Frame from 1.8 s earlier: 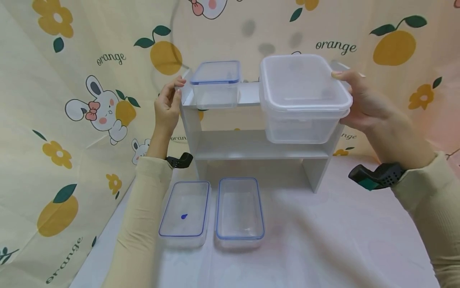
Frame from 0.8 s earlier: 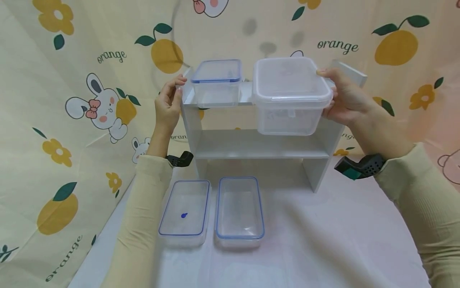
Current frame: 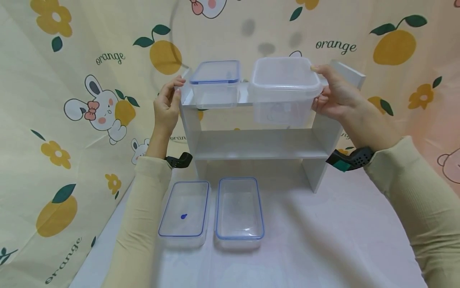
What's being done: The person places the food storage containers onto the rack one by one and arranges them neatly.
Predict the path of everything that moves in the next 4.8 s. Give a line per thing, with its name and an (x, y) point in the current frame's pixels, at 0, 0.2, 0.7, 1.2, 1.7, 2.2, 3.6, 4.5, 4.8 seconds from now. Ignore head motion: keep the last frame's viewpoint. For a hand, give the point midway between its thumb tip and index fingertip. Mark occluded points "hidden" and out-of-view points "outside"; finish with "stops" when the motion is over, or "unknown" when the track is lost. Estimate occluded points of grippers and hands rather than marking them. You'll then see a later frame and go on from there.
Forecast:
deep clear container with white lid: (285, 91) (282, 89) (280, 86) (277, 84) (277, 83) (277, 83) (276, 81) stops

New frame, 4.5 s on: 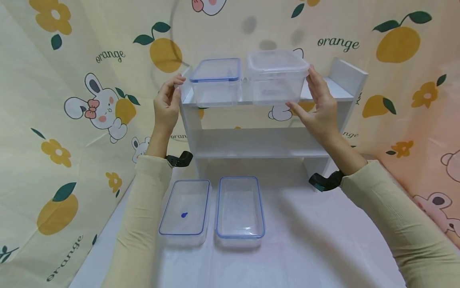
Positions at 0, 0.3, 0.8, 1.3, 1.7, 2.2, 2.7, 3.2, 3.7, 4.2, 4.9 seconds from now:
right hand: (303, 86) (303, 91) (306, 123) (288, 164) (284, 182) (277, 199) (273, 210) (265, 213) (263, 213) stops

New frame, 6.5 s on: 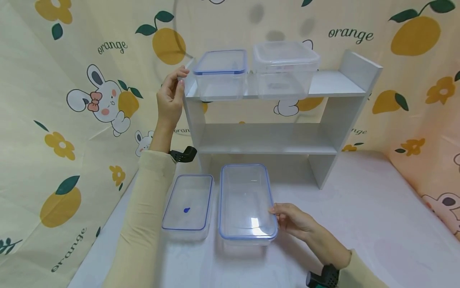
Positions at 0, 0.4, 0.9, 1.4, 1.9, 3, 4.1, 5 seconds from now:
clear container with light blue rim: (247, 204) (249, 200) (250, 196) (252, 189) (253, 181) (250, 165) (239, 156) (234, 154)
right hand: (272, 211) (275, 208) (277, 204) (280, 196) (281, 189) (278, 172) (266, 158) (262, 153)

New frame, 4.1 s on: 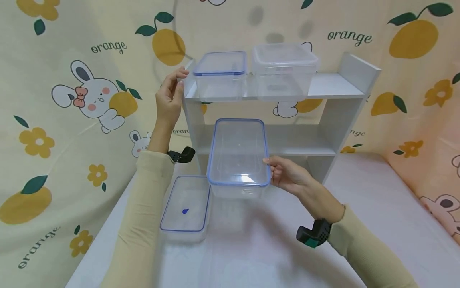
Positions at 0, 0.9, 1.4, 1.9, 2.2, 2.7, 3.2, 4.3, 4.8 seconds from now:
clear container with light blue rim: (239, 158) (234, 155) (231, 152) (230, 145) (230, 144) (228, 142) stops
right hand: (266, 160) (261, 155) (259, 151) (258, 144) (258, 142) (257, 140) (260, 149) (251, 165) (250, 164)

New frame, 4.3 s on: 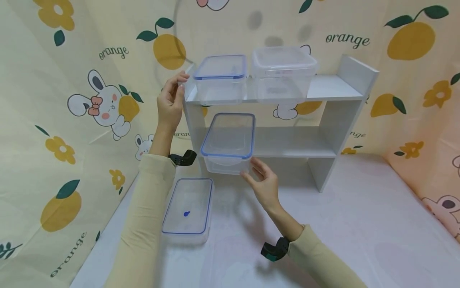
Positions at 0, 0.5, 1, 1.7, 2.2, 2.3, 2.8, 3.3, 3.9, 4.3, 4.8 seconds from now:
right hand: (251, 166) (250, 165) (248, 164) (244, 163) (240, 178) (239, 182) (230, 203) (218, 214) (210, 217) stops

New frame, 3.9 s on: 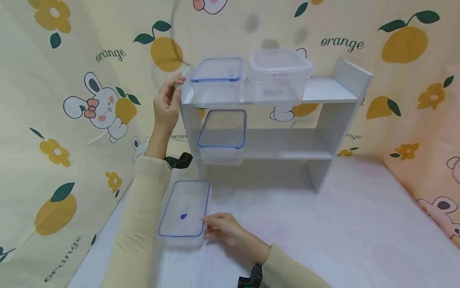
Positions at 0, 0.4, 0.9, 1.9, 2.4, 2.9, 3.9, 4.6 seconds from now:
clear container with blue rim and blue valve: (185, 212) (185, 212) (184, 212) (202, 217) (202, 216) (206, 219) (220, 220) (234, 220)
right hand: (207, 219) (206, 221) (205, 221) (224, 226) (226, 225) (231, 226) (247, 227) (262, 228)

